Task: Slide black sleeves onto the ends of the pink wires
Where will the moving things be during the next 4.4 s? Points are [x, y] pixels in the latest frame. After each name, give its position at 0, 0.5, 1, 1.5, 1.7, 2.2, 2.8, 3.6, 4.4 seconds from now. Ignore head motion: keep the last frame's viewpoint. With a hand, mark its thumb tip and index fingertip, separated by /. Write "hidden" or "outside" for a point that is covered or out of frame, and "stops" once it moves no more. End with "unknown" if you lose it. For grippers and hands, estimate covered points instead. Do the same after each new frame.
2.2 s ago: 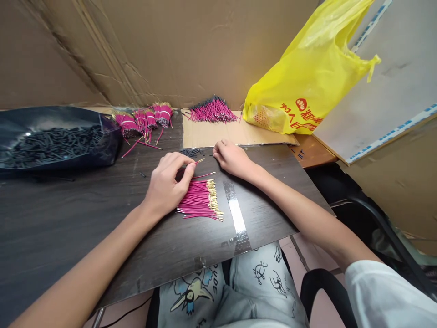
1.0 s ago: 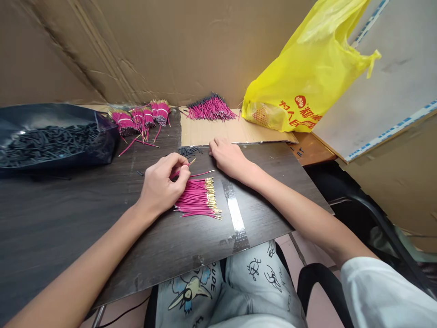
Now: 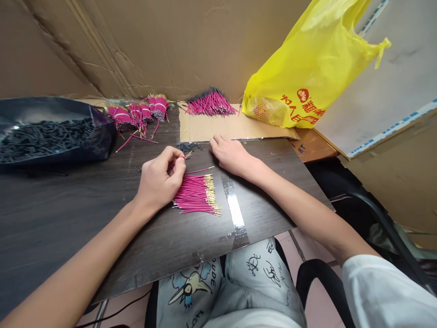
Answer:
pair of pink wires: [183, 159] [187, 162] [190, 165] [192, 168] [192, 169] [193, 170] [196, 171] [193, 167] [193, 165]
pair of black sleeves: hidden [206, 157] [200, 161] [199, 164] [199, 166] [199, 168] [198, 169] [198, 166] [197, 163]
left hand: [183, 161]/[183, 164] [188, 165]/[187, 167] [189, 168]/[188, 171] [190, 170]/[189, 175] [191, 172]/[189, 176] [193, 174]/[190, 179] [195, 173]/[193, 178] [194, 169]/[194, 175] [195, 169]/[195, 172]
right hand: [221, 152]/[213, 150] [209, 157]/[208, 158] [203, 162]/[202, 162] [201, 166]/[201, 166] [202, 167]/[200, 165] [200, 168]/[199, 167] [197, 170]/[199, 168] [200, 165]/[201, 163] [199, 164]/[199, 165]

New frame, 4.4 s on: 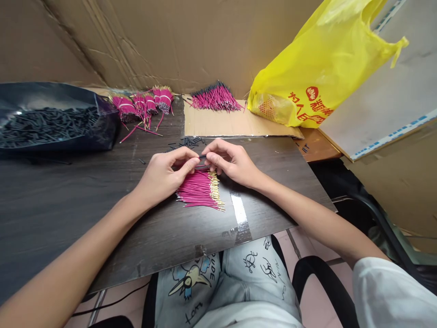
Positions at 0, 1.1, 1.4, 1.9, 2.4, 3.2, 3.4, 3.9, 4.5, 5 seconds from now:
pair of pink wires: [198, 159] [199, 162] [199, 162] [193, 160] [202, 146] [237, 99] [231, 101] hidden hidden hidden
pair of black sleeves: [202, 157] [202, 161] [202, 160] [194, 145] [201, 129] [232, 85] [225, 89] hidden hidden hidden
left hand: [200, 162]/[200, 166] [203, 165]/[202, 168] [203, 165]/[201, 170] [199, 153]/[199, 156] [192, 143]/[197, 140] [192, 160]/[197, 168] [194, 160]/[196, 170] [200, 168]/[204, 170] [198, 170]/[200, 175] [200, 164]/[196, 171]
right hand: [206, 157]/[204, 158] [205, 160]/[203, 161] [203, 158]/[205, 161] [192, 171]/[193, 168] [200, 153]/[204, 158] [233, 98]/[236, 101] [227, 96]/[232, 98] [230, 102]/[230, 100] [236, 137]/[232, 137] [225, 149]/[220, 149]

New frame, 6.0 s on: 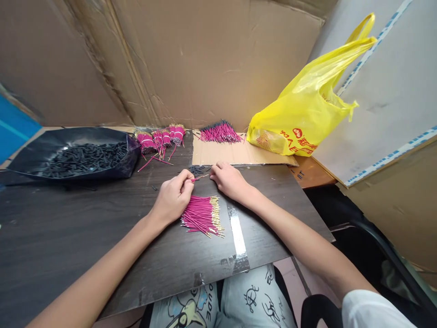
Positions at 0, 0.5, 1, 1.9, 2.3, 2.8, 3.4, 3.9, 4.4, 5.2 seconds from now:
left hand: [192, 181]/[192, 186] [195, 179]/[194, 183] [192, 179]/[194, 177] [189, 183]/[191, 181] [192, 179]/[194, 179] [193, 181]/[201, 171] stops
right hand: [213, 177]/[213, 176] [220, 179]/[217, 177] [218, 182]/[217, 181] [228, 184]/[221, 183] [229, 186]/[222, 183] [228, 185]/[224, 184] [231, 185]/[225, 183] [231, 187]/[224, 184] [231, 187]/[224, 184] [216, 190]/[210, 186]

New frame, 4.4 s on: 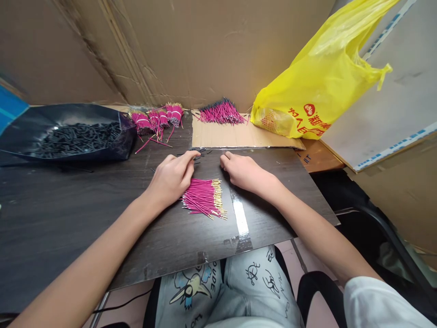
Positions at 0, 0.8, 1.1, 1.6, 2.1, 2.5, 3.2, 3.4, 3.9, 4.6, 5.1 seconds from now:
pair of pink wires: [194, 161] [194, 162] [195, 162] [198, 163] [201, 164] [204, 166] stops
left hand: [194, 164]/[199, 156] [194, 165]/[200, 154] [195, 166]/[202, 154] [195, 167]/[203, 161] [200, 169]/[204, 163] [201, 170]/[204, 168] stops
right hand: [232, 170]/[224, 167] [217, 173]/[209, 169] [215, 171]/[210, 170] [214, 170]/[210, 167] [214, 165]/[209, 164] [214, 164]/[208, 166] [211, 169]/[205, 167] stops

